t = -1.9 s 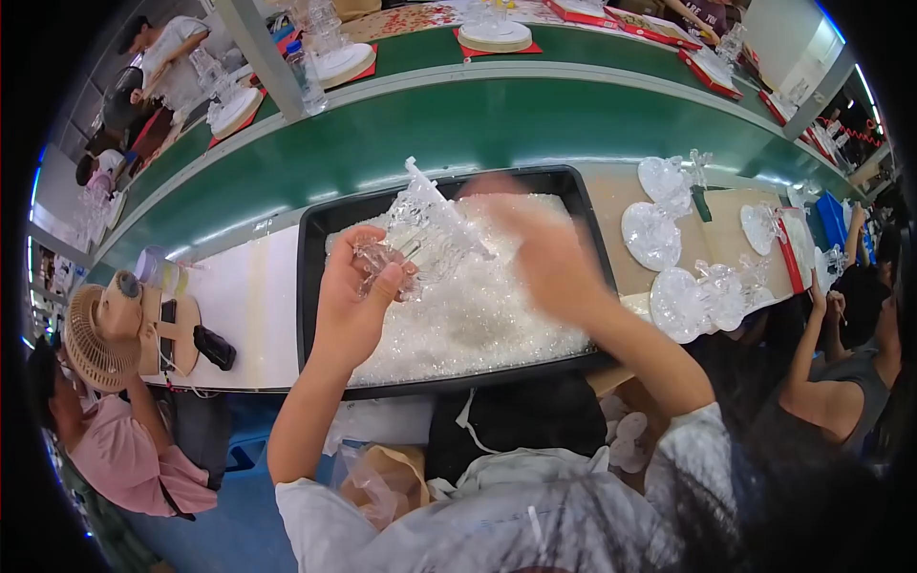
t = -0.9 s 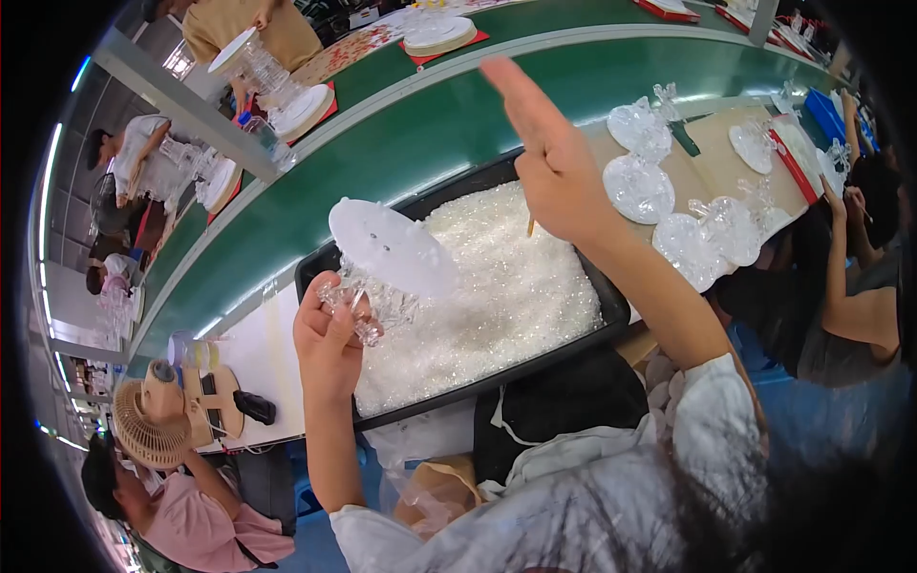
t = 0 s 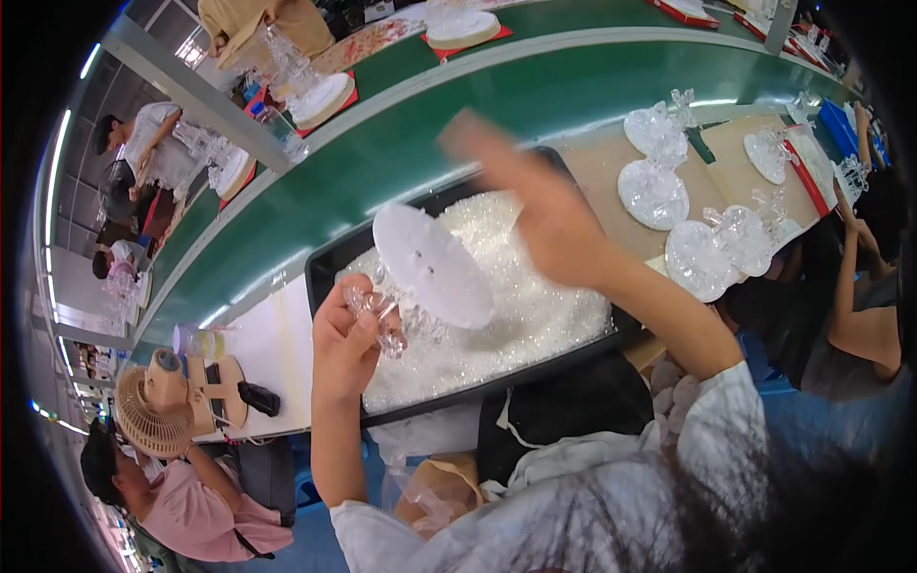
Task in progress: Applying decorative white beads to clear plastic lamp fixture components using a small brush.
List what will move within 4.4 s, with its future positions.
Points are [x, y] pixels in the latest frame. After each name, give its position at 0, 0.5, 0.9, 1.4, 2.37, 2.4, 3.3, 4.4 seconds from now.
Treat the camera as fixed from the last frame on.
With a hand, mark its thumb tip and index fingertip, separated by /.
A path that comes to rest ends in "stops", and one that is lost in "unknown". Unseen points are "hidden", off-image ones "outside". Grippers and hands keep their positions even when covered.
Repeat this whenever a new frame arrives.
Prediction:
clear plastic figurine ornament on round white base: [417, 279] [400, 265] [432, 245] [463, 216] [451, 250] [449, 250] [418, 293] [410, 297]
small wooden-handled brush: [546, 268] [555, 284] [563, 298] [566, 283] [555, 315] [552, 316] [622, 279] [510, 336]
left hand: [368, 319]/[369, 290] [363, 309]/[354, 278] [373, 339]/[374, 307] [373, 291]/[385, 285] [339, 205]/[355, 207] [340, 205]/[353, 210] [374, 235]/[370, 253] [374, 227]/[360, 263]
right hand: [525, 244]/[443, 177] [539, 267]/[448, 239] [537, 240]/[484, 192] [558, 199]/[524, 201] [533, 254]/[508, 236] [534, 254]/[509, 232] [665, 180]/[637, 143] [521, 345]/[526, 331]

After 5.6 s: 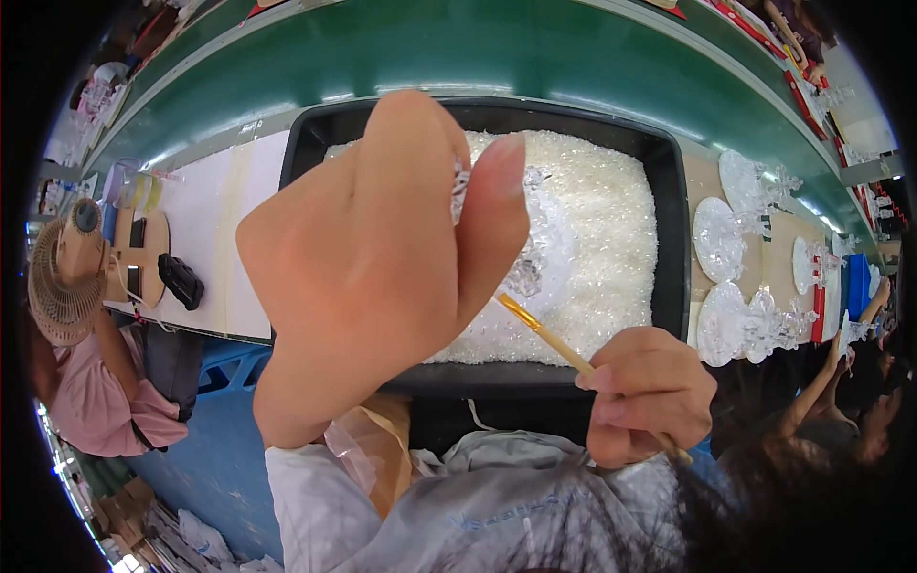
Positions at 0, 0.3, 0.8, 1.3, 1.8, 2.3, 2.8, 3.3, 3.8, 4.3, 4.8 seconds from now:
clear plastic figurine ornament on round white base: [539, 251] [533, 237] [515, 221] [543, 217] [520, 225] [510, 224] [511, 214] [528, 193] [536, 201] [538, 215] [533, 225]
small wooden-handled brush: [587, 372] [598, 383] [603, 376] [630, 368] [609, 381] [608, 374] [617, 372] [633, 375] [544, 366] [559, 358] [576, 364]
left hand: [491, 146]/[443, 172] [472, 127]/[430, 159] [460, 137]/[409, 170] [487, 187]/[443, 171] [456, 202]/[391, 171] [415, 224]/[390, 174] [397, 208]/[374, 159] [430, 228]/[434, 194] [447, 263]/[518, 240] [469, 294]/[503, 285] [464, 286]/[479, 293]
right hand: [603, 405]/[615, 410] [608, 409]/[626, 410] [603, 414]/[625, 409] [630, 398]/[652, 406] [600, 419]/[630, 411] [592, 424]/[622, 399] [608, 409]/[633, 401] [624, 416]/[648, 406] [527, 422]/[571, 407] [532, 411]/[573, 396] [553, 418]/[613, 403]

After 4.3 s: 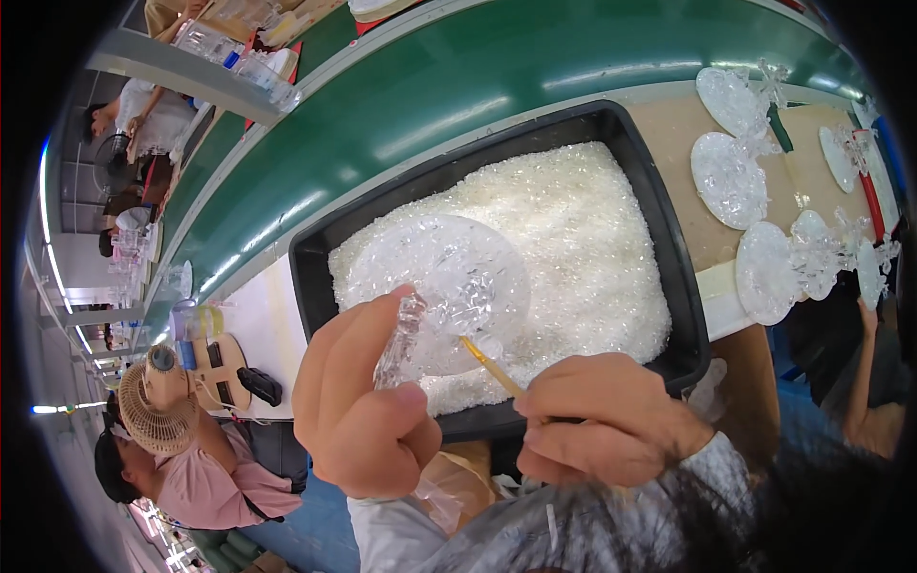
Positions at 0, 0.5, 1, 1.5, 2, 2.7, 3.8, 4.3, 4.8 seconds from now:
clear plastic figurine ornament on round white base: [437, 294] [442, 300] [454, 321] [442, 325] [448, 345] [415, 351] [417, 360] [413, 358] [405, 357]
small wooden-handled brush: [524, 400] [533, 406] [548, 401] [574, 406] [617, 397] [588, 415] [581, 378] [593, 410] [586, 421]
left hand: [409, 373]/[393, 378] [404, 368]/[390, 382] [391, 356]/[389, 366] [371, 360]/[376, 366] [335, 377]/[318, 356] [349, 325]/[326, 289] [337, 351]/[322, 312] [319, 343]/[298, 301] [305, 344]/[285, 308]
right hand: [519, 447]/[522, 440] [533, 454]/[559, 444] [540, 432]/[560, 425] [573, 425]/[589, 421] [603, 453]/[637, 425] [582, 457]/[610, 451] [577, 392]/[586, 402] [590, 434]/[609, 432] [583, 451]/[606, 441]

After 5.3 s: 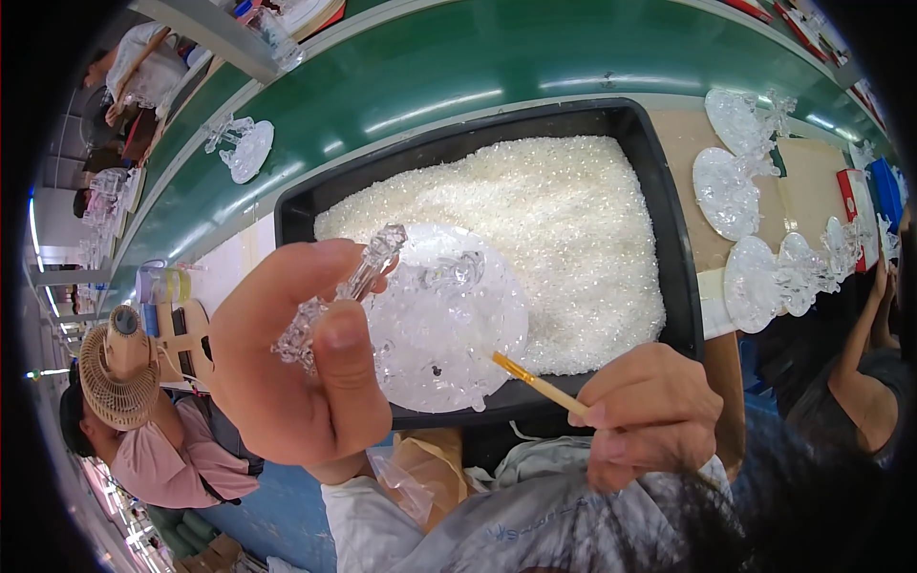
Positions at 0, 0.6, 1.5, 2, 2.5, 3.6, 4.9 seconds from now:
clear plastic figurine ornament on round white base: [433, 312] [435, 315] [441, 306] [445, 309] [439, 309] [450, 311] [469, 341]
small wooden-handled brush: [582, 410] [560, 406] [568, 418] [555, 395] [552, 402] [556, 378] [712, 360]
left hand: [334, 303]/[302, 252] [351, 311]/[322, 271] [337, 352]/[281, 280] [349, 348]/[328, 289] [346, 338]/[335, 292] [364, 334]/[365, 298] [413, 423]/[376, 421]
right hand: [573, 477]/[606, 435] [551, 459]/[584, 439] [578, 454]/[608, 438] [558, 442]/[579, 429] [541, 473]/[574, 441] [538, 432]/[563, 413] [718, 397]/[731, 384]

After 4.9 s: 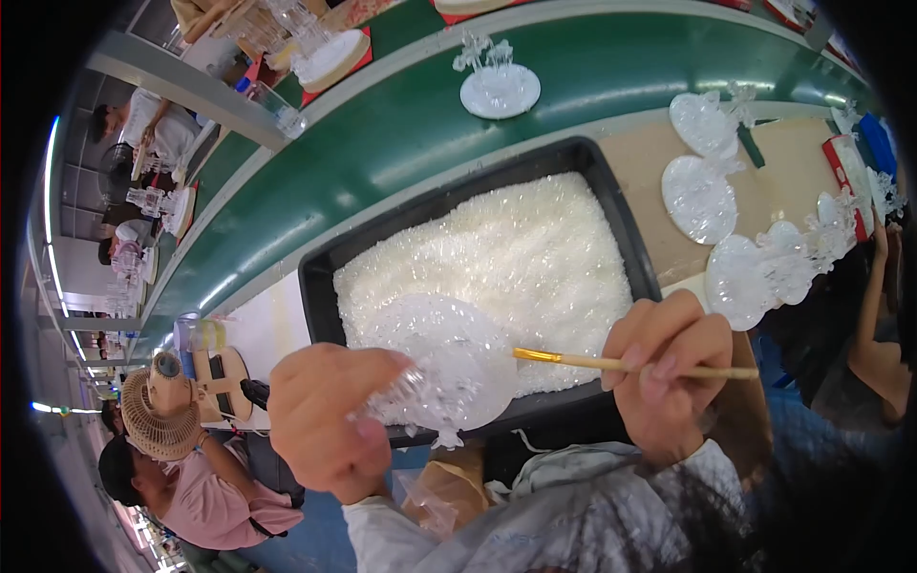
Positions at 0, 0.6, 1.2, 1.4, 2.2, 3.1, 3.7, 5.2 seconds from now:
clear plastic figurine ornament on round white base: [433, 367] [361, 149] [608, 115] stops
small wooden-handled brush: [636, 365] [484, 120] [382, 15] [309, 163] hidden [526, 293] [457, 313] hidden
clear plastic figurine ornament on round white base: [497, 86] [518, 77] [414, 82] [396, 267] [388, 336] [406, 330] [402, 335] [441, 339]
left hand: [393, 422]/[368, 420] [329, 121]/[323, 111] [403, 172]/[348, 97] [388, 230]/[340, 183] [348, 322]/[341, 309] [376, 323]/[372, 315] [366, 343]/[370, 304] [429, 371]/[391, 365]
right hand: [647, 397]/[658, 384] [511, 23]/[517, 37] [402, 35]/[416, 32] [343, 194]/[355, 187] [553, 261]/[562, 253] [512, 290]/[503, 282] [505, 361]/[476, 342] [560, 388]/[551, 376]

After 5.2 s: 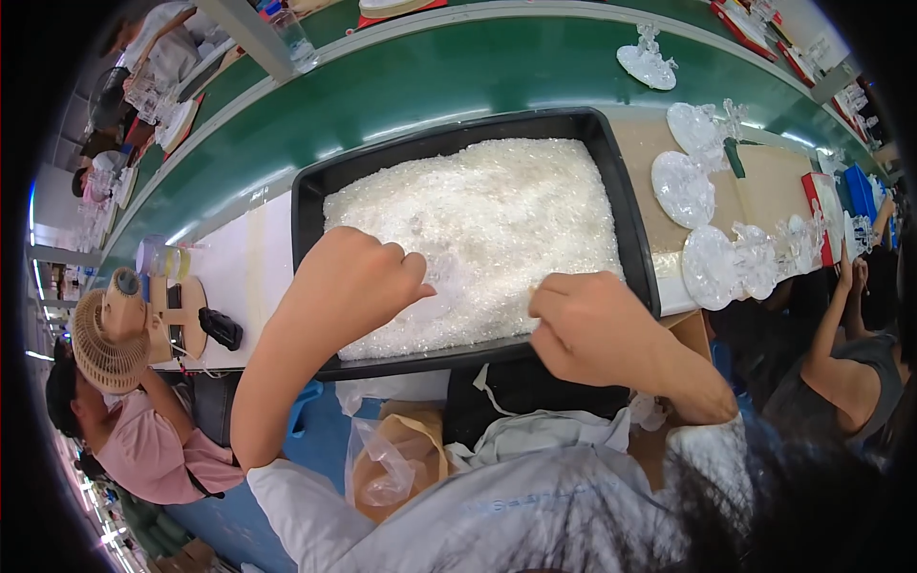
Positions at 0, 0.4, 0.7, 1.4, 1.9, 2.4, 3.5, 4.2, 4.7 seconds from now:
small wooden-handled brush: hidden [573, 316] [566, 312] [525, 322] [610, 264] [547, 237] hidden [538, 205] [611, 128]
clear plastic figurine ornament on round white base: [434, 268] [449, 263] [441, 251] [434, 248] [431, 245] [449, 235] [439, 229] [423, 227] [428, 234]
left hand: [421, 296]/[383, 282] [443, 280]/[403, 277] [441, 270]/[408, 282] [430, 268]/[413, 245] [365, 261]/[356, 252] [425, 286]/[403, 269] [398, 253]/[392, 261] [389, 266]/[374, 271] [364, 256]/[364, 266]
right hand: [554, 327]/[545, 315] [560, 313]/[547, 315] [559, 307]/[541, 310] [519, 325]/[499, 325] [571, 247]/[539, 232] [535, 235]/[500, 214] [568, 221]/[513, 162] [554, 288]/[483, 218] [593, 228]/[569, 116]

